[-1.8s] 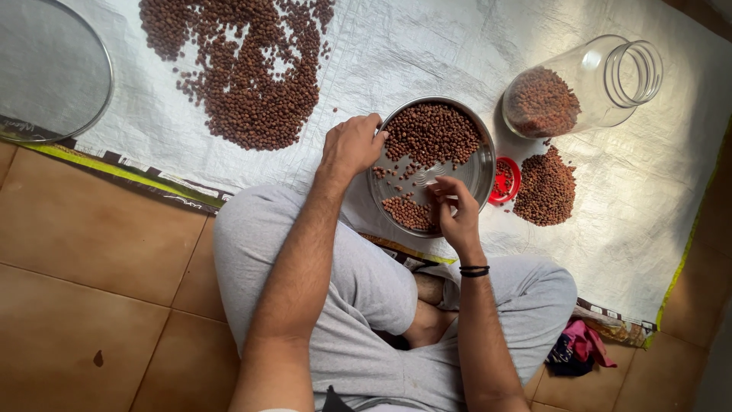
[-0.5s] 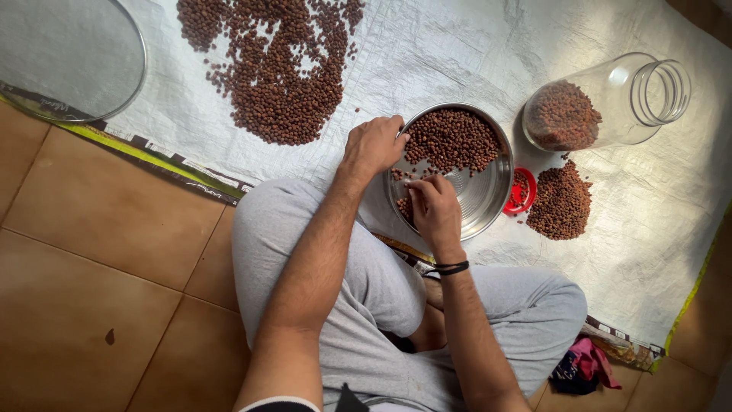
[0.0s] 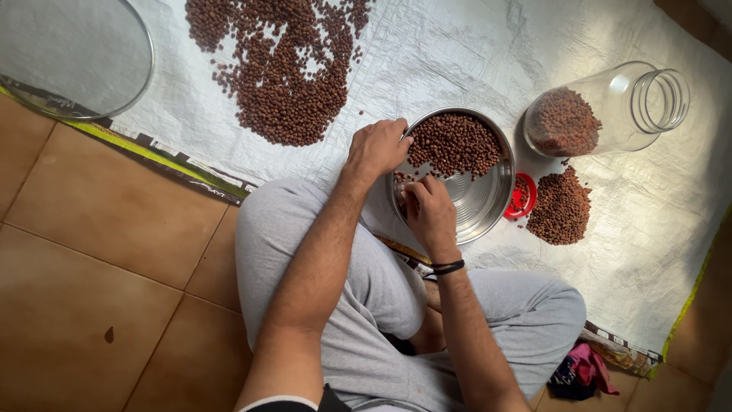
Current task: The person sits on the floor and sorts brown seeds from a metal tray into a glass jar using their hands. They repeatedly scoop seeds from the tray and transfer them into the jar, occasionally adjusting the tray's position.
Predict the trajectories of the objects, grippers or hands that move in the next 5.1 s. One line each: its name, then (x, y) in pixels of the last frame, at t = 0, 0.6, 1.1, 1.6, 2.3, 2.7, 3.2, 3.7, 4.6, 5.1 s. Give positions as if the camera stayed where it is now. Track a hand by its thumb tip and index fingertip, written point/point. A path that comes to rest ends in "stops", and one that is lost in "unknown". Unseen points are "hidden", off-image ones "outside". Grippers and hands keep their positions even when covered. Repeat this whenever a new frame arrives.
left hand: (410, 140)/(399, 138) (410, 141)/(400, 137) (409, 142)/(400, 137) (410, 140)/(401, 136) (410, 140)/(400, 137) (410, 139)/(399, 137) (409, 140)/(398, 136) (409, 139)/(398, 135) (402, 134)/(398, 122) (401, 135)/(403, 122)
right hand: (406, 194)/(409, 190) (427, 195)/(426, 193) (434, 196)/(434, 193) (418, 180)/(414, 166) (410, 186)/(403, 175) (403, 183)/(399, 179) (455, 176)/(442, 177) (403, 196)/(420, 192) (421, 205)/(440, 202) (438, 212)/(455, 210)

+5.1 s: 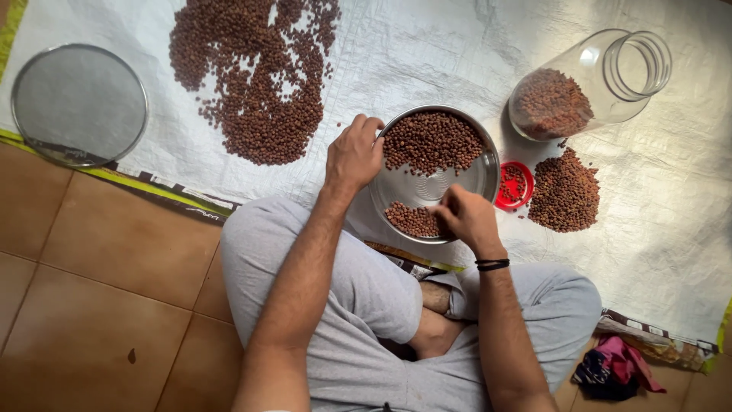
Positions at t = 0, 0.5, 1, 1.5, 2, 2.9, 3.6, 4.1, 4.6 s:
left hand: (379, 140)/(378, 128) (384, 149)/(383, 134) (382, 146)/(379, 133) (380, 147)/(379, 134) (380, 147)/(377, 131) (381, 148)/(375, 138) (385, 137)/(374, 140) stops
right hand: (430, 209)/(448, 204) (436, 186)/(442, 157) (441, 185)/(443, 177) (440, 186)/(439, 186) (421, 184)/(424, 179) (430, 192)/(430, 186) (460, 182)/(454, 180) (438, 188)/(441, 185) (446, 185)/(447, 180)

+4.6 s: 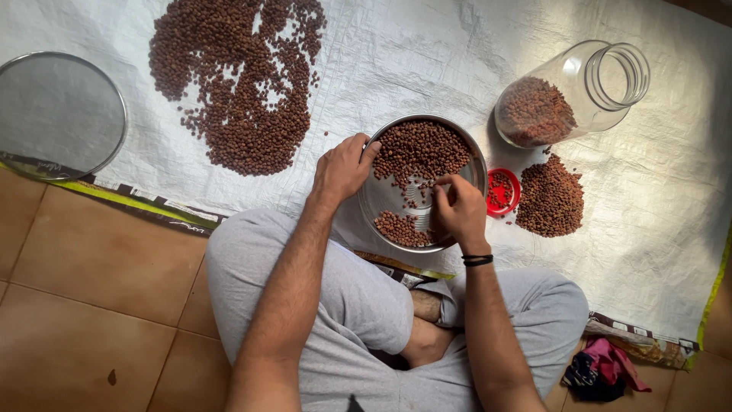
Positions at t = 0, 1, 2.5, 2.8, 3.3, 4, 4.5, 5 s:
left hand: (376, 143)/(366, 150) (374, 143)/(362, 140) (420, 186)/(424, 188) (416, 192)/(421, 193) (425, 199)/(426, 198) (423, 188)/(431, 186) (408, 186)/(416, 187) (422, 167)/(428, 180)
right hand: (440, 190)/(441, 186) (504, 186)/(507, 176) (479, 186)/(477, 180) (477, 186)/(475, 180) (473, 187)/(472, 182) stops

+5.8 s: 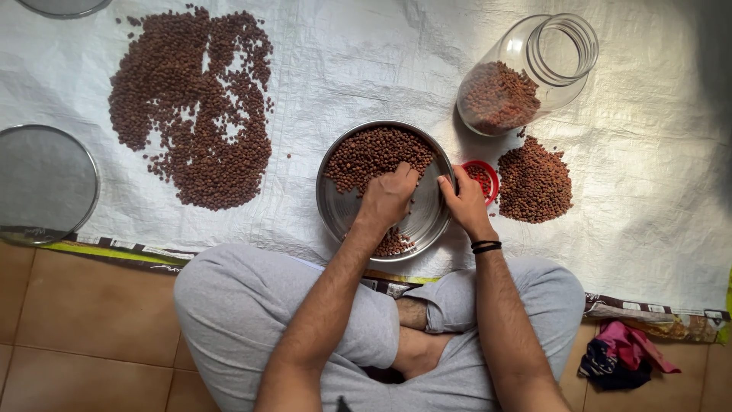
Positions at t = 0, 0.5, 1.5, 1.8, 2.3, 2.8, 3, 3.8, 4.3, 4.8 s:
left hand: (401, 185)/(407, 183) (409, 192)/(412, 185) (399, 169)/(400, 167) (394, 179)/(401, 179) (403, 185)/(403, 178) (406, 181)/(410, 177) (403, 182)/(406, 182) (411, 178)/(410, 180) (410, 173)/(410, 176) (403, 183)/(401, 186)

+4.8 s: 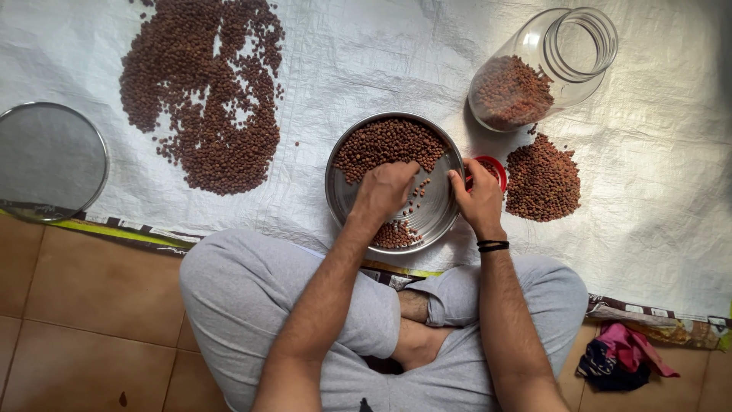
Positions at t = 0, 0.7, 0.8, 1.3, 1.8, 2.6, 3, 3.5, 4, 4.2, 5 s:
left hand: (411, 175)/(409, 178) (413, 178)/(418, 173) (417, 182)/(425, 178) (428, 223)/(433, 220) (413, 185)/(415, 178) (396, 166)/(402, 179) (369, 187)/(366, 181) (381, 201)/(387, 208) (382, 186)/(391, 189) (402, 226)/(406, 222) (389, 188)/(396, 169)

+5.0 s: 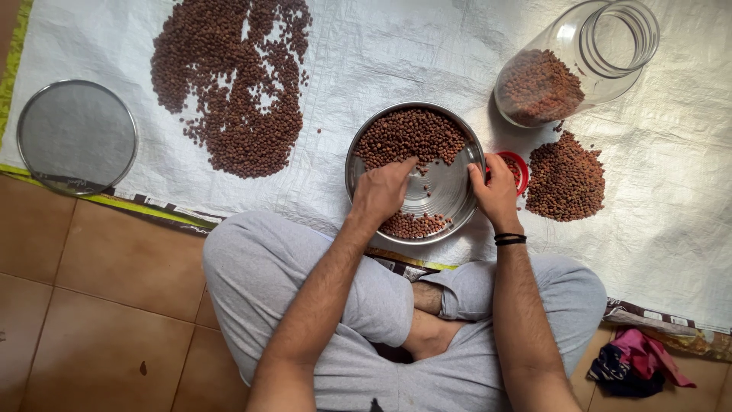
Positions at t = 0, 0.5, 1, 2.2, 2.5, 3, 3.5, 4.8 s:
left hand: (408, 176)/(416, 158) (413, 186)/(427, 173) (431, 205)/(436, 194) (419, 191)/(408, 191) (436, 211)/(424, 204) (451, 222)/(457, 217) (425, 178)/(427, 178) (423, 179)/(435, 170)

